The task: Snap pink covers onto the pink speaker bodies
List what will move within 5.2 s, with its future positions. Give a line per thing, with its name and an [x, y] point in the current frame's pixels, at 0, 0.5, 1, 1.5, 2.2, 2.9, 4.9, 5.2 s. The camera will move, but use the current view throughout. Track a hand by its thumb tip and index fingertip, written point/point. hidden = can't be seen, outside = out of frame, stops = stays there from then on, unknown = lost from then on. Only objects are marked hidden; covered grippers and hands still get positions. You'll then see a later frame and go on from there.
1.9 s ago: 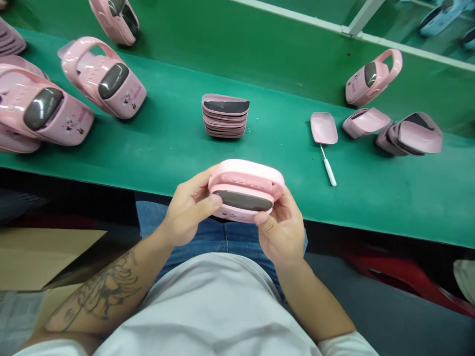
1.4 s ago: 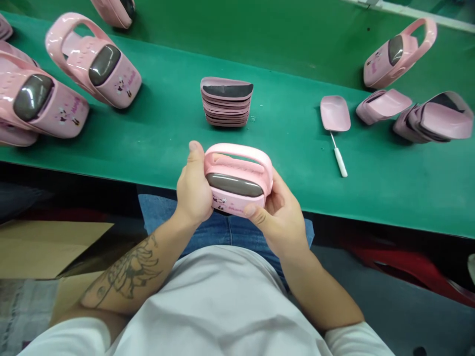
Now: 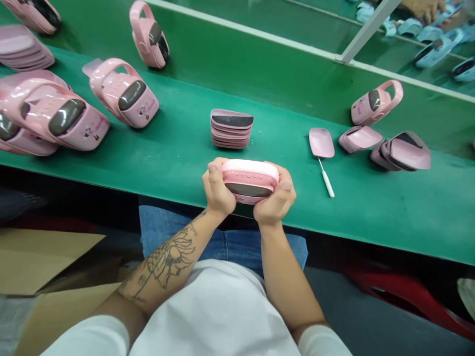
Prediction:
pink speaker with handle: [250, 181] [279, 188] [265, 179] [285, 152] [312, 72] [343, 72] stops
pink speaker with handle: [150, 37] [150, 37] [150, 37] [150, 37] [150, 37] [150, 37] hidden [182, 46]
pink cover with black lining: [232, 118] [232, 118] [232, 118] [232, 118] [232, 118] [228, 119] [294, 121] [310, 121]
left hand: [209, 158]/[240, 165] [275, 224]/[262, 168] [231, 168]/[249, 169] [246, 170]/[244, 144] [211, 120]/[215, 124] [215, 123]/[220, 126] unknown
right hand: [291, 181]/[265, 167] [313, 177]/[272, 162] [289, 190]/[283, 169] [294, 160]/[295, 152] [296, 93]/[319, 78] [265, 111]/[251, 126] [338, 95]/[284, 94] [359, 93]/[300, 86]

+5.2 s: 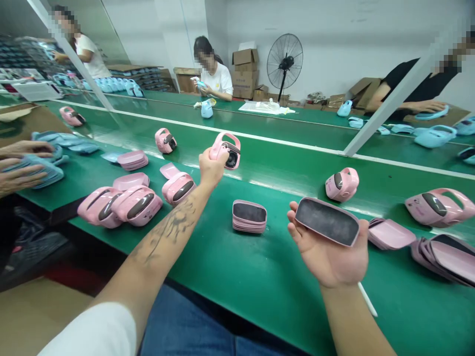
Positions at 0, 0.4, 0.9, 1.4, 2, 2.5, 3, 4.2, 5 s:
pink speaker with handle: [226, 151] [233, 312] [241, 308] [241, 317] [238, 326] [243, 334] [251, 319] [267, 290] [272, 302]
pink cover with black lining: [327, 222] [323, 295] [309, 332] [266, 330] [254, 346] outside [263, 344] [276, 314] [262, 341]
left hand: [227, 150]/[221, 148] [211, 271]/[233, 283] [237, 315]/[243, 285] [248, 330]/[240, 302] [254, 352]/[247, 291] outside/[248, 291] [275, 350]/[259, 291] [264, 338]/[252, 261] [253, 321]/[255, 269]
right hand: [366, 215]/[311, 199] [407, 320]/[307, 246] outside/[298, 294] outside/[272, 287] outside/[263, 305] outside/[270, 315] outside/[275, 304] [302, 317]/[266, 276] [290, 352]/[280, 294]

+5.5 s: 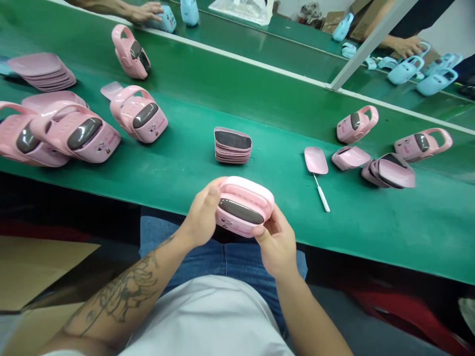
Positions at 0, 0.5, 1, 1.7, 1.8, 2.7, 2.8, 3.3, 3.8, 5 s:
pink speaker with handle: [244, 205] [244, 205] [240, 205] [238, 202] [239, 204] [270, 200] [270, 199] [269, 208] [291, 168] [317, 100]
pink cover with black lining: [237, 225] [242, 222] [240, 220] [235, 219] [237, 221] [277, 217] [275, 216] [262, 230] [281, 184] hidden
pink cover with black lining: [233, 138] [233, 138] [233, 138] [233, 138] [233, 138] [233, 138] [233, 138] [233, 138] [233, 138] [233, 121]
left hand: [217, 183]/[239, 184] [211, 182]/[236, 190] [204, 183]/[235, 189] [212, 175]/[233, 185] [217, 178]/[235, 186] [269, 230]/[260, 178] [264, 228]/[254, 178] [263, 232]/[247, 180] [266, 193]/[257, 142] [218, 128]/[218, 106]
right hand: [258, 229]/[256, 198] [275, 202]/[255, 191] [270, 204]/[250, 192] [299, 211]/[258, 183] [303, 214]/[259, 184] [299, 198]/[271, 189] [303, 198]/[273, 187] [296, 235]/[286, 190] [310, 176]/[309, 162] [278, 133]/[263, 137]

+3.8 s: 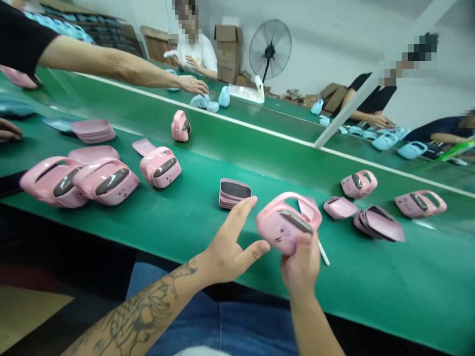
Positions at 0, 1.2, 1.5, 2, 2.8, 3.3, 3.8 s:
pink speaker with handle: [288, 222] [305, 164] stops
pink speaker with handle: [181, 127] [181, 127] [181, 127] [196, 150] [231, 207] [235, 262] [228, 276]
pink cover with black lining: [235, 188] [240, 179] [276, 198] [284, 197] [323, 208] [290, 261] [248, 281]
left hand: [267, 247]/[259, 202] [228, 184]/[228, 167] [259, 206]/[266, 187] unknown
right hand: [306, 230]/[304, 214] [276, 190]/[264, 190] [302, 189]/[263, 184] [296, 189]/[275, 182] [355, 206]/[312, 183] [329, 271]/[287, 235] [238, 332]/[256, 250]

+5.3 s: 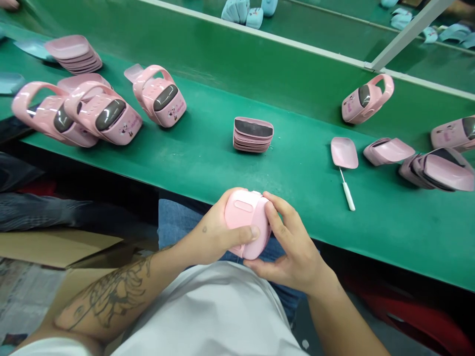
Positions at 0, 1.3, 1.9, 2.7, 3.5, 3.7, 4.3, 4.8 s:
pink speaker with handle: [243, 221] [268, 216] [260, 217] [269, 201] [261, 217] [257, 223] [274, 209] [259, 193]
pink cover with black lining: [258, 229] [276, 223] [268, 224] [261, 223] [262, 237] [265, 237] [260, 228] [252, 209]
left hand: [262, 231]/[250, 196] [286, 230]/[272, 198] [278, 223]/[266, 197] [257, 214]/[256, 178] [257, 225]/[257, 184] [258, 232]/[257, 186] [244, 211]/[253, 188] [218, 154]/[246, 174]
right hand: [246, 256]/[266, 201] [258, 257]/[288, 192] [253, 261]/[281, 194] [288, 214]/[277, 193] [302, 222]/[285, 197] [304, 224]/[288, 199] [278, 230]/[278, 197] [289, 200]/[275, 179]

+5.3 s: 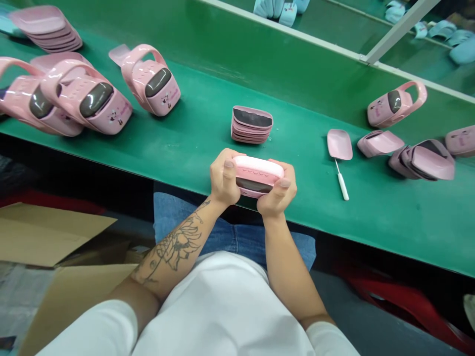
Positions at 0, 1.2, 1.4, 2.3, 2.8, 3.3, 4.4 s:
pink speaker with handle: [257, 176] [275, 178] [281, 180] [260, 187] [262, 178] [268, 174] [251, 176]
pink cover with black lining: [253, 194] [282, 196] [288, 201] [258, 203] [260, 193] [265, 188] [244, 188]
left hand: [228, 156]/[249, 161] [264, 187]/[262, 159] [279, 217]/[277, 163] [259, 220]/[268, 165] [267, 209]/[263, 154] [277, 206]/[275, 151] [249, 197]/[240, 149]
right hand: [286, 175]/[266, 163] [312, 179]/[285, 165] [314, 179]/[282, 164] [268, 202]/[269, 160] [262, 198]/[258, 160] [266, 190]/[258, 156] [256, 192]/[268, 163]

